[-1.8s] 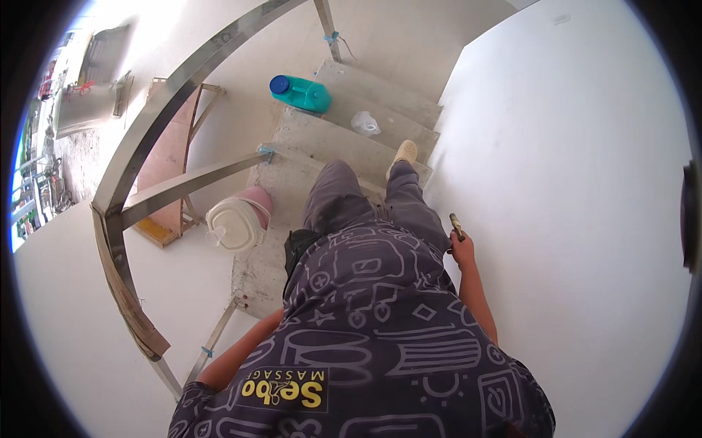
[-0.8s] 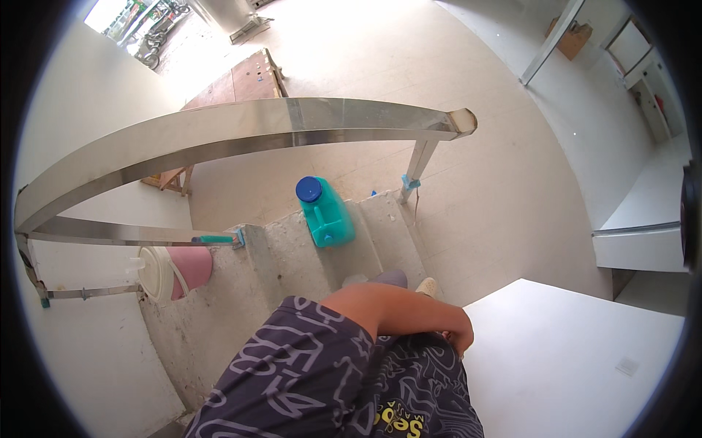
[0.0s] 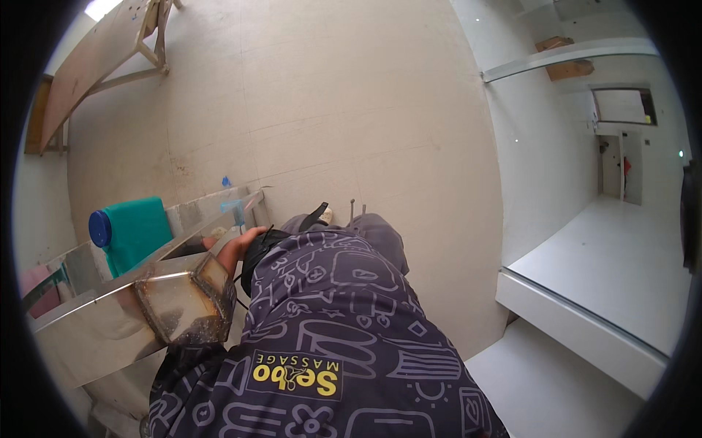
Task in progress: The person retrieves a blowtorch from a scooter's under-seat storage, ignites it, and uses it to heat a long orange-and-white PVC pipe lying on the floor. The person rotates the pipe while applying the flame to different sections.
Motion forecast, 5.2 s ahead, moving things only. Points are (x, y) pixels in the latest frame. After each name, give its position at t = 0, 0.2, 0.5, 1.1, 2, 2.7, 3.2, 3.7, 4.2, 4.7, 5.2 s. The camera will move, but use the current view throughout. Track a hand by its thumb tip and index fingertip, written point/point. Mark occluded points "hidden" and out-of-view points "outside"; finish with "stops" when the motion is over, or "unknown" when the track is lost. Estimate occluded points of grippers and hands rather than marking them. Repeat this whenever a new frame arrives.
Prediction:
brass blowtorch head: hidden hidden (426, 13) outside hidden outside hidden hidden hidden hidden hidden
left hand: (266, 231)/(273, 243) (258, 246)/(264, 251) (275, 145)/(275, 143) unknown
right hand: (403, 287)/(403, 290) (433, 237)/(433, 242) (423, 18)/(422, 23) outside unknown

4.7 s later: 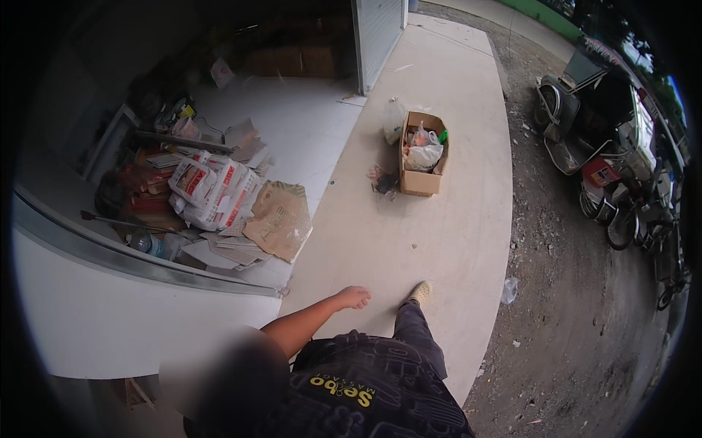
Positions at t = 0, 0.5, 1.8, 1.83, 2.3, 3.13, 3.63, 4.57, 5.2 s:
brass blowtorch head: (529, 306) (564, 191) (537, 98) (539, 100) (567, 100) hidden hidden (593, 128) (583, 102)
butane gas canister: hidden hidden hidden hidden hidden hidden hidden (594, 131) (579, 99)
left hand: (367, 295)/(366, 301) (437, 213)/(423, 233) (514, 86)/(506, 88) (519, 85)/(511, 86) (566, 97)/(568, 98) (596, 145)/(595, 148) (599, 148)/(597, 150) (592, 128)/(592, 127) (583, 103)/(582, 101)
right hand: (414, 384)/(412, 386) (560, 192)/(558, 198) (536, 96)/(537, 101) (538, 97)/(539, 103) (565, 98)/(562, 101) (598, 143)/(597, 146) (565, 104)/(563, 109) (593, 131)/(592, 128) (588, 97)/(582, 99)

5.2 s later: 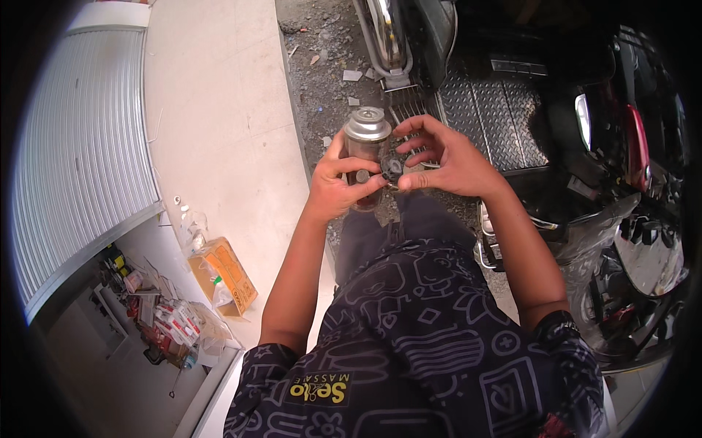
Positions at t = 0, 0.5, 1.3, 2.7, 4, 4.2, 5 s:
brass blowtorch head: (392, 168) (253, 201) (161, 133) hidden hidden hidden hidden
butane gas canister: (365, 159) (223, 238) (183, 167) (110, 6) hidden hidden hidden
left hand: (384, 186)/(382, 171) (240, 251)/(224, 231) (192, 164)/(179, 150) outside unknown
right hand: (397, 181)/(398, 126) (251, 188)/(246, 156) (166, 120)/(170, 119) unknown

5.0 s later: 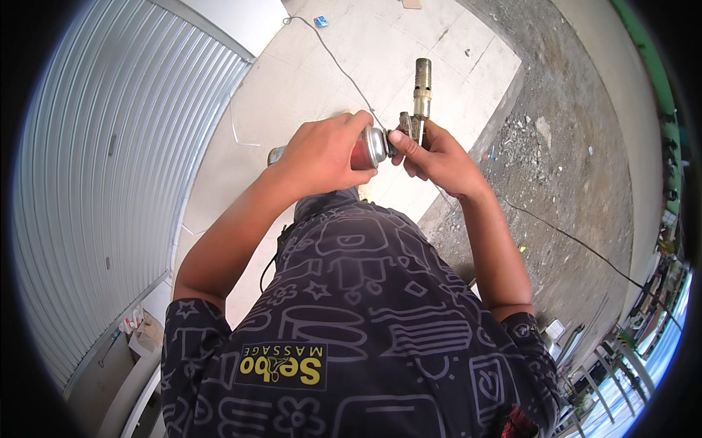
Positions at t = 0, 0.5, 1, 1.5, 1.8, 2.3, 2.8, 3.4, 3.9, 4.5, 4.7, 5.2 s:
brass blowtorch head: (420, 107) outside outside outside outside outside outside (486, 70) (483, 150) (414, 310) (361, 349) (276, 371)
butane gas canister: (329, 153) outside outside outside outside outside outside (493, 37) (494, 104) (440, 283) (391, 339) (303, 376)
orange-and-white PVC pipe with elbows: hidden outside outside outside outside outside outside outside (321, 25) (320, 114) (324, 126) (275, 170)
left hand: (366, 172)/(365, 129) (391, 2)/outside outside outside outside outside outside (477, 36)/(487, 58) (478, 104)/(489, 127) (423, 282)/(427, 295) (381, 334)/(380, 342) (297, 369)/(290, 373)
right hand: (395, 128)/(396, 146) outside outside outside outside outside outside outside (301, 40)/(293, 46) (310, 103)/(307, 102) (310, 115)/(307, 118) (311, 216)/(309, 206)

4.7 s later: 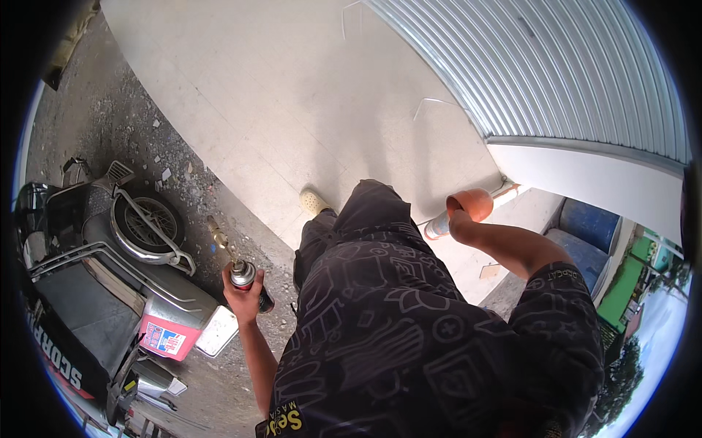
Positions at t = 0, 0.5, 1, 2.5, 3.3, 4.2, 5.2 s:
brass blowtorch head: (223, 241) (176, 89) (143, 86) outside (98, 19) hidden hidden
butane gas canister: (250, 285) (167, 138) (127, 120) (111, 8) (89, 30) hidden hidden
orange-and-white PVC pipe with elbows: (450, 222) (442, 203) (393, 182) outside outside outside outside
left hand: (259, 274)/(236, 266) (181, 129)/(170, 113) (136, 119)/(135, 106) (115, 5)/(118, 2) (94, 26)/(93, 26) unknown
right hand: (465, 217)/(459, 210) (388, 198)/(392, 193) (320, 150)/(324, 147) outside outside unknown

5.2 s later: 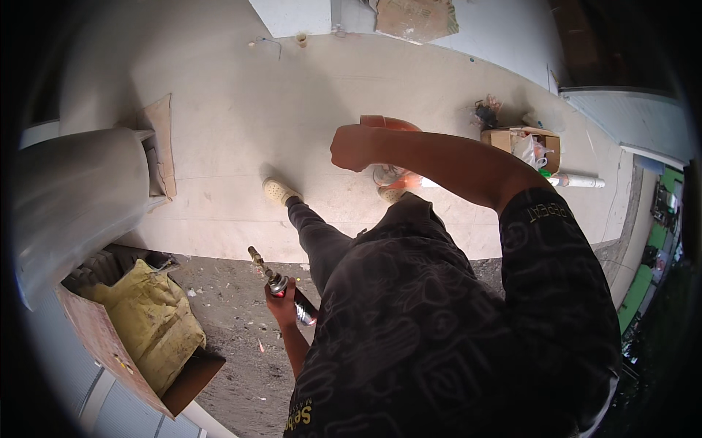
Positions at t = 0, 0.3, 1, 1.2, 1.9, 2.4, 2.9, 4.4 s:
brass blowtorch head: (262, 265) (206, 236) (216, 202) (224, 203) (240, 164) (280, 216) (283, 249) (453, 225)
butane gas canister: (294, 300) (217, 277) (215, 241) (220, 241) (233, 201) (245, 232) (246, 260) (440, 223)
orange-and-white PVC pipe with elbows: (417, 180) (428, 176) (440, 199) (431, 208) (429, 175) (422, 184) stops
left hand: (293, 278)/(278, 279) (224, 261)/(213, 256) (225, 229)/(217, 223) (232, 228)/(223, 224) (246, 194)/(237, 185) (261, 244)/(268, 224) (258, 274)/(271, 254) (432, 238)/(439, 211)
right hand: (352, 158)/(353, 155) (349, 67)/(363, 52) (337, 102)/(341, 100) (325, 98)/(329, 96) (339, 47)/(340, 47) (337, 209)/(339, 204) (332, 255)/(340, 256) (449, 225)/(439, 228)

